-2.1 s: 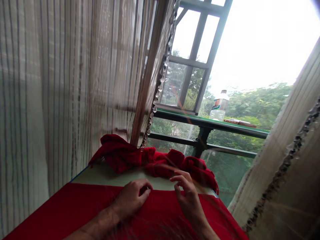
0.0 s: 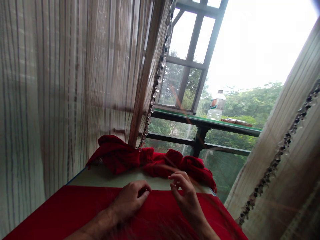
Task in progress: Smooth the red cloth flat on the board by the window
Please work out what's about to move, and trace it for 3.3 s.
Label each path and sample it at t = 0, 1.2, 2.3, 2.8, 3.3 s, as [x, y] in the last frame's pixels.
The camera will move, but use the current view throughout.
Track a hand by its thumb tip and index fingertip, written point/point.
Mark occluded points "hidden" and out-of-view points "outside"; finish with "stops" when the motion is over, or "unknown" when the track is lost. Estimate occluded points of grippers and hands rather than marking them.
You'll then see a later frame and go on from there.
left hand: [149, 192]/[150, 194] [154, 191]/[161, 190] [167, 212]/[176, 218] [176, 224]/[182, 222] [175, 222]/[177, 229]
right hand: [172, 183]/[168, 180] [161, 194]/[164, 205] unknown

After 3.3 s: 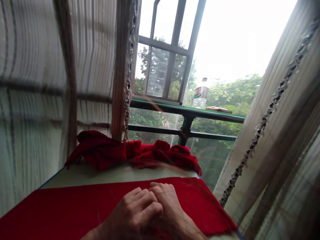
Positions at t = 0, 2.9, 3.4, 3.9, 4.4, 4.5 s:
flat red cloth: [124, 213] [138, 205] [138, 206] [132, 210] stops
left hand: [158, 211]/[160, 218] [142, 207]/[145, 188] [143, 207]/[147, 188] [143, 209]/[146, 189] [130, 195]/[145, 179] [128, 193]/[144, 182]
right hand: [149, 205]/[150, 207] [177, 163]/[178, 167] [179, 185]/[191, 191] [163, 181]/[168, 187] [160, 190]/[157, 191] [160, 189]/[157, 191]

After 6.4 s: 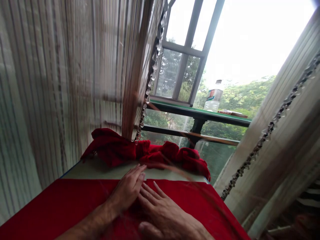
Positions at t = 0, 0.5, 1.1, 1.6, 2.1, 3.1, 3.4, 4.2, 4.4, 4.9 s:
flat red cloth: [138, 211] [137, 211] [137, 210] [138, 209] [138, 209] [138, 208] [138, 207] [136, 209] [135, 209] [137, 204]
left hand: [144, 173]/[147, 167] [144, 173]/[148, 166] [158, 216]/[153, 180] [147, 172]/[146, 162] [146, 170]/[146, 162] [145, 171]/[149, 165] [145, 171]/[149, 166] [141, 166]/[146, 164] [142, 164]/[146, 163] [145, 170]/[149, 165]
right hand: [135, 236]/[132, 190] [153, 195]/[144, 189] [153, 195]/[153, 176] [146, 199]/[145, 175] [136, 235]/[130, 192] [152, 192]/[153, 174] [151, 194]/[153, 175] [135, 239]/[128, 199] outside/[126, 201] [153, 195]/[153, 175]

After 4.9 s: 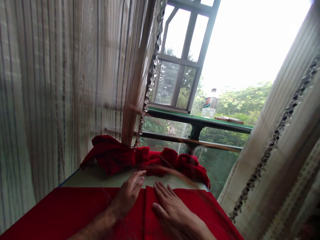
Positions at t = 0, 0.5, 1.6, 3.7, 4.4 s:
left hand: [144, 179]/[149, 173] [146, 195]/[152, 185] [141, 196]/[150, 185] [109, 214]/[112, 193] [71, 209]/[82, 190]
right hand: [152, 204]/[152, 183] [158, 192]/[155, 177] [177, 171]/[182, 186] [169, 181]/[177, 191] [170, 180]/[178, 191]

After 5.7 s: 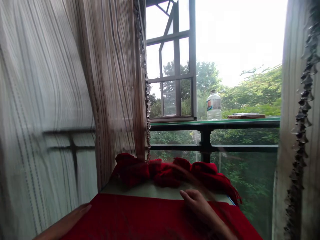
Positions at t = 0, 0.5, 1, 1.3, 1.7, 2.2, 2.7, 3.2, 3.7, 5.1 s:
right hand: [178, 191]/[192, 201] [179, 188]/[190, 201] [180, 186]/[190, 200] [181, 185]/[190, 199] [183, 181]/[189, 197] [191, 222]/[189, 202] [197, 204]/[196, 191] [219, 205]/[217, 191] [209, 214]/[210, 197] [187, 218]/[186, 194]

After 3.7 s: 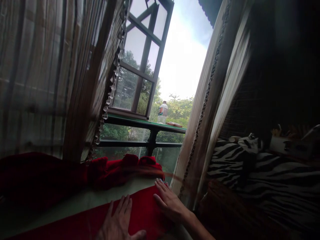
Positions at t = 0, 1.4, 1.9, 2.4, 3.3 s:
right hand: [152, 199]/[152, 185] [136, 212]/[135, 190] [139, 203]/[137, 187] [148, 191]/[149, 181] [138, 206]/[137, 189]

